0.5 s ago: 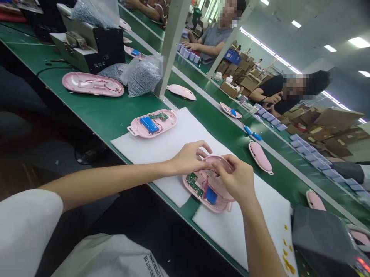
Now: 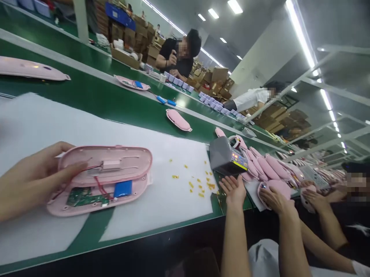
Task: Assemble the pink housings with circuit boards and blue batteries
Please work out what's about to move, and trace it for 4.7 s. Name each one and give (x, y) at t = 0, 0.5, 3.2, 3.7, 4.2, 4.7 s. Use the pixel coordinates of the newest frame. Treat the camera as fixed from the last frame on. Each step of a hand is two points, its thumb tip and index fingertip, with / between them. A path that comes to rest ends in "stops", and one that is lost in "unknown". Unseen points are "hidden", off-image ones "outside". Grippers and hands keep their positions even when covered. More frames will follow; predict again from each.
pink housing base with circuit board and blue battery: (125, 191) (115, 194) (166, 122) stops
pink housing cover with red wires: (134, 161) (121, 163) (167, 118) stops
pink housing base with circuit board and blue battery: outside outside hidden (95, 185) (95, 183) (8, 225)
pink housing cover with red wires: hidden hidden hidden hidden (183, 199) (81, 169)
right hand: (248, 181)/(248, 175) (234, 183)/(228, 184) unknown

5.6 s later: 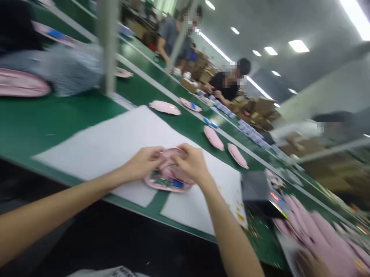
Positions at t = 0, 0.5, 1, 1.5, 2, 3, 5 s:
pink housing base with circuit board and blue battery: (168, 182) (175, 181) (181, 180) (169, 179) (167, 179) (164, 186) (221, 148)
pink housing cover with red wires: (172, 163) (180, 163) (187, 162) (171, 160) (171, 160) (167, 177) (223, 144)
pink housing base with circuit board and blue battery: (165, 108) (165, 108) (165, 108) (165, 108) (165, 108) (165, 108) (166, 170)

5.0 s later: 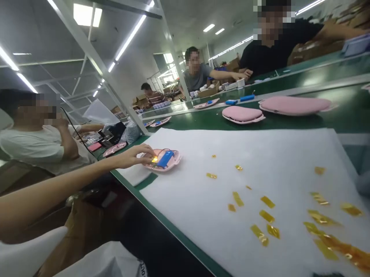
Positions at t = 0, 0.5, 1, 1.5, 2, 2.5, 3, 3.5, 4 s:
pink housing base with circuit board and blue battery: (162, 160) (156, 157) (149, 154) (142, 150) (140, 156) (138, 153) (138, 153) (129, 153) (124, 152)
pink housing cover with red wires: hidden hidden (157, 130) (165, 126) (147, 141) (144, 132) (140, 135) (153, 128) (140, 137)

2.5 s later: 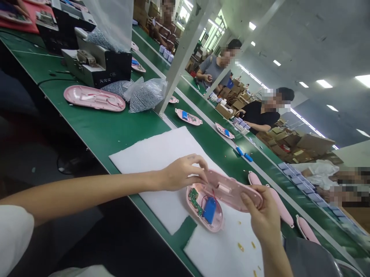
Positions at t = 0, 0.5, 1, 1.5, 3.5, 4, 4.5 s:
pink housing cover with red wires: (232, 191) (234, 200) (249, 199) (226, 193) (210, 185) stops
left hand: (206, 180)/(206, 184) (207, 178)/(207, 183) (202, 199)/(202, 206) (210, 191)/(210, 194) (214, 184)/(204, 177) (197, 175)/(199, 176) (196, 176)/(197, 177)
right hand: (245, 192)/(250, 191) (247, 204)/(254, 204) (264, 210)/(274, 213) (241, 201)/(245, 200) unknown

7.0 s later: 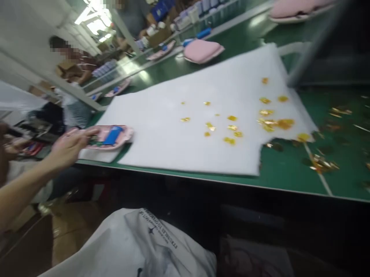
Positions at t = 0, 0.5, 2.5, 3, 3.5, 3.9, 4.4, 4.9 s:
pink housing base with circuit board and blue battery: hidden (105, 138) hidden hidden (109, 138) (112, 143) (118, 142) (119, 143)
pink housing cover with red wires: hidden hidden hidden hidden (111, 114) (125, 120) stops

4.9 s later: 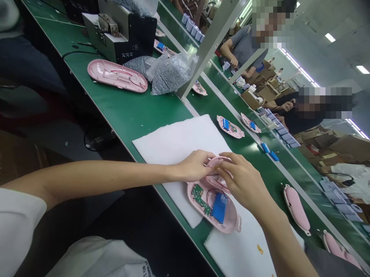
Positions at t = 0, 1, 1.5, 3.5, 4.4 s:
pink housing base with circuit board and blue battery: (213, 206) (213, 204) (203, 202) (280, 189) (280, 189)
pink housing cover with red wires: (220, 174) (221, 173) (209, 196) (285, 186) (285, 186)
pink housing base with circuit board and blue battery: (230, 127) (230, 127) (230, 127) (240, 223) (233, 217)
left hand: (221, 171)/(218, 171) (214, 170)/(217, 167) (200, 187)/(223, 195) (252, 216)/(241, 204) (241, 197)/(243, 201)
right hand: (222, 167)/(215, 170) (228, 166)/(231, 166) (207, 222)/(219, 182) unknown

